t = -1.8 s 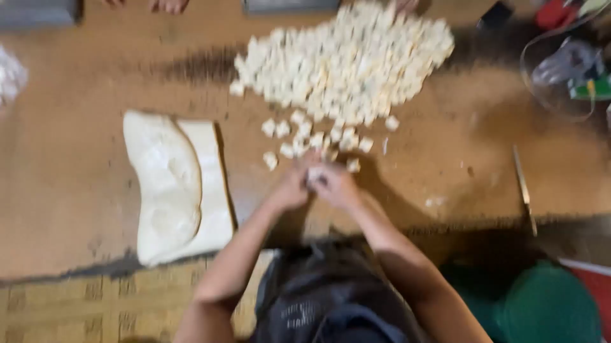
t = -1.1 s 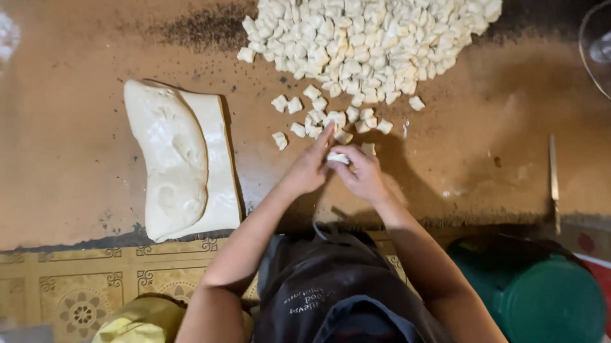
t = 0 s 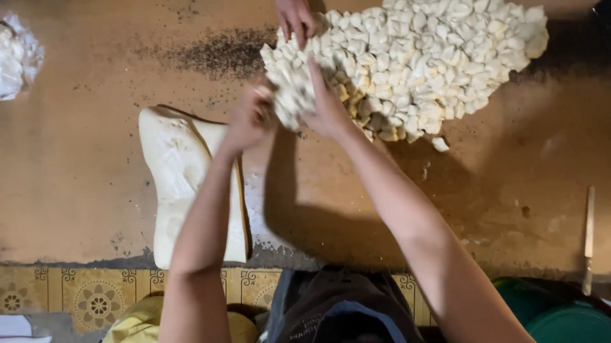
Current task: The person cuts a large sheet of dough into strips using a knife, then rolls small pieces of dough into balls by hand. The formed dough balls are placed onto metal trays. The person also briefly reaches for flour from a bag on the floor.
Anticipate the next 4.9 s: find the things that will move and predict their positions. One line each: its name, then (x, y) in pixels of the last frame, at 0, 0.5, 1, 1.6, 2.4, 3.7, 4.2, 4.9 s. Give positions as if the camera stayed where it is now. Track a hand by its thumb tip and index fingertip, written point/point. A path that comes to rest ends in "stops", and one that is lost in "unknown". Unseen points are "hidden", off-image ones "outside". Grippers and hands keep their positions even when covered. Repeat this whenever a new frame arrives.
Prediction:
large dough sheet: (186, 186) (186, 186) (196, 184) (154, 193) (36, 246) (146, 188) (146, 191) (134, 186)
knife: (589, 238) (589, 238) (471, 233) (328, 227) (206, 266) (191, 179) (182, 204) (181, 123)
bunch of small dough pieces: (291, 95) (290, 71) hidden hidden hidden hidden hidden hidden
left hand: (281, 132)/(279, 94) (314, 220)/(310, 206) (235, 214)/(236, 187) (35, 231)/(33, 213) (82, 327)/(86, 302) (101, 257)/(95, 244) (97, 257)/(91, 242) (94, 254)/(89, 242)
right hand: (301, 119)/(307, 65) (570, 234)/(585, 240) (528, 257)/(538, 263) (317, 252)/(318, 260) (198, 307)/(203, 279) (196, 217)/(194, 191) (182, 240)/(184, 208) (184, 160)/(184, 132)

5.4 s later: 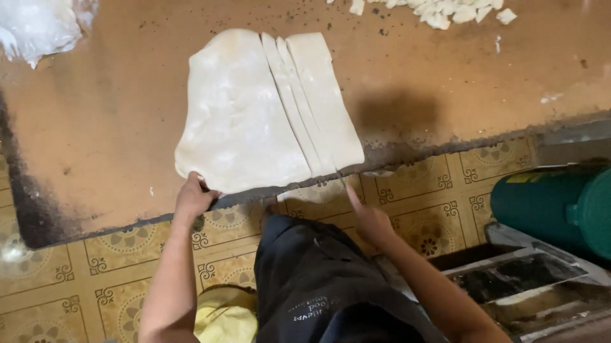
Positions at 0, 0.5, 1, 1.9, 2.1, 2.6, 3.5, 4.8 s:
large dough sheet: (256, 114) (246, 118) (247, 115) (239, 116) (238, 116) (234, 130) stops
knife: (344, 183) (309, 59) (343, 159) (320, 78) (351, 163) (317, 147) (247, 139) (247, 139)
dough strip: hidden hidden hidden (332, 96) (332, 96) (332, 96) (332, 96) (349, 115)
dough strip: hidden hidden hidden (323, 103) (323, 103) (323, 103) (328, 122) (366, 104)
bunch of dough strips: hidden (302, 105) (302, 105) (302, 105) (302, 105) (302, 105) (305, 115) (325, 110)
left hand: (218, 197)/(204, 187) (218, 198)/(205, 189) (218, 199)/(203, 188) (215, 199)/(200, 190) (217, 197)/(200, 187) (312, 211)/(305, 186) (301, 148)/(282, 122) (455, 116)/(448, 80)
right hand: (358, 216)/(348, 186) (318, 88)/(312, 65) (358, 190)/(349, 162) (330, 111)/(323, 85) (364, 197)/(355, 166) (328, 200)/(326, 164) (271, 76)/(273, 68) (509, 60)/(503, 86)

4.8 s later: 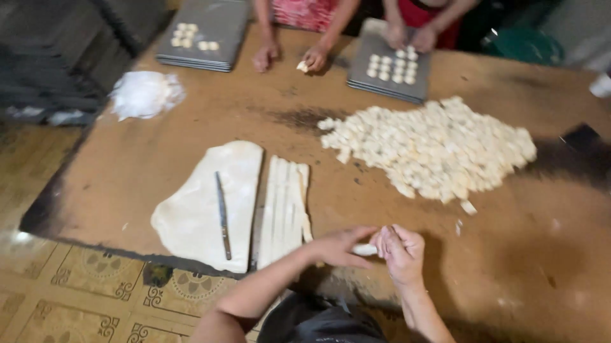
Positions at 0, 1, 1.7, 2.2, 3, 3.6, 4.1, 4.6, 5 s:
dough strip: (307, 229) (306, 244) (299, 240) (303, 241) (306, 236) (310, 235) (306, 236) (305, 225) (304, 220)
left hand: (365, 261)/(373, 229) (376, 253)/(372, 256) (366, 251)/(365, 254) (360, 243)/(361, 242) (368, 252)/(368, 249) (373, 252)/(371, 250) (366, 246)/(367, 251) (355, 225)/(361, 217) (340, 234)/(358, 202)
right hand: (390, 228)/(387, 248) (368, 230)/(375, 232) (369, 237)/(378, 233) (354, 229)/(365, 226) (361, 235)/(371, 223) (364, 231)/(374, 221) (360, 220)/(366, 221) (345, 217)/(349, 210) (340, 227)/(347, 205)

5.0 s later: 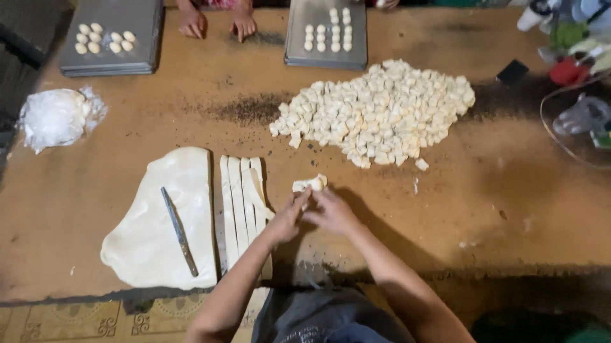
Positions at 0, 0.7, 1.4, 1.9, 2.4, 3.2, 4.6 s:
dough strip: (269, 214) (260, 200) (268, 205) (267, 194) (260, 200) (302, 236) (316, 220)
left hand: (301, 224)/(313, 188) (303, 203)/(311, 182) (305, 201)/(309, 201) (292, 192)/(296, 168) (274, 191)/(285, 149) (304, 219)/(311, 180) (318, 217)/(323, 218)
right hand: (300, 217)/(303, 193) (296, 200)/(297, 194) (295, 194)/(302, 186) (285, 191)/(284, 184) (270, 187)/(278, 175) (303, 206)/(312, 192) (319, 198)/(325, 187)

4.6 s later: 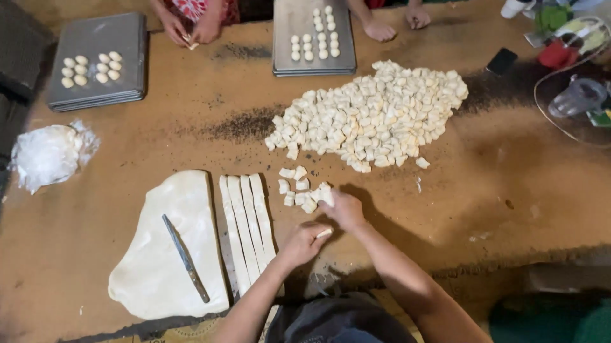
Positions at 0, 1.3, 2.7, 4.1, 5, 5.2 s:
dough strip: (323, 233) (330, 223) hidden hidden hidden hidden
dough strip: (265, 227) (265, 227) (265, 227) (317, 252) (309, 252) (318, 255)
left hand: (325, 230)/(330, 230) (343, 235)/(346, 221) (246, 155)/(258, 157) (372, 260)/(382, 237) (369, 241)/(365, 248) (375, 253)/(375, 248)
right hand: (323, 209)/(328, 197) (338, 202)/(338, 197) (250, 164)/(247, 155) (363, 261)/(366, 252) (354, 230)/(358, 224) (358, 229)/(362, 215)

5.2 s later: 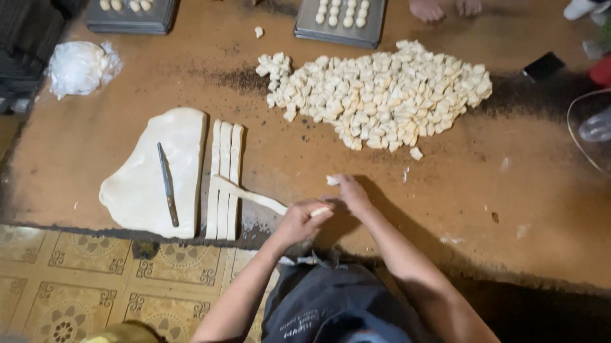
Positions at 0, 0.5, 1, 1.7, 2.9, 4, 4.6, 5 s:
dough strip: (269, 203) (262, 201) (262, 200) (265, 202) (260, 201) (244, 192) (252, 196) (238, 184)
left hand: (326, 217)/(328, 212) (325, 210)/(321, 215) (322, 199)/(321, 202) (325, 210)/(324, 214) (318, 209)/(321, 210) (294, 192)/(297, 192) (301, 194)/(296, 201) (282, 187)/(286, 163)
right hand: (323, 195)/(332, 184) (324, 181)/(330, 185) (312, 184)/(321, 182) (320, 185)/(332, 183) (311, 182)/(322, 175) (286, 172)/(297, 172) (290, 174)/(301, 172) (279, 186)/(275, 180)

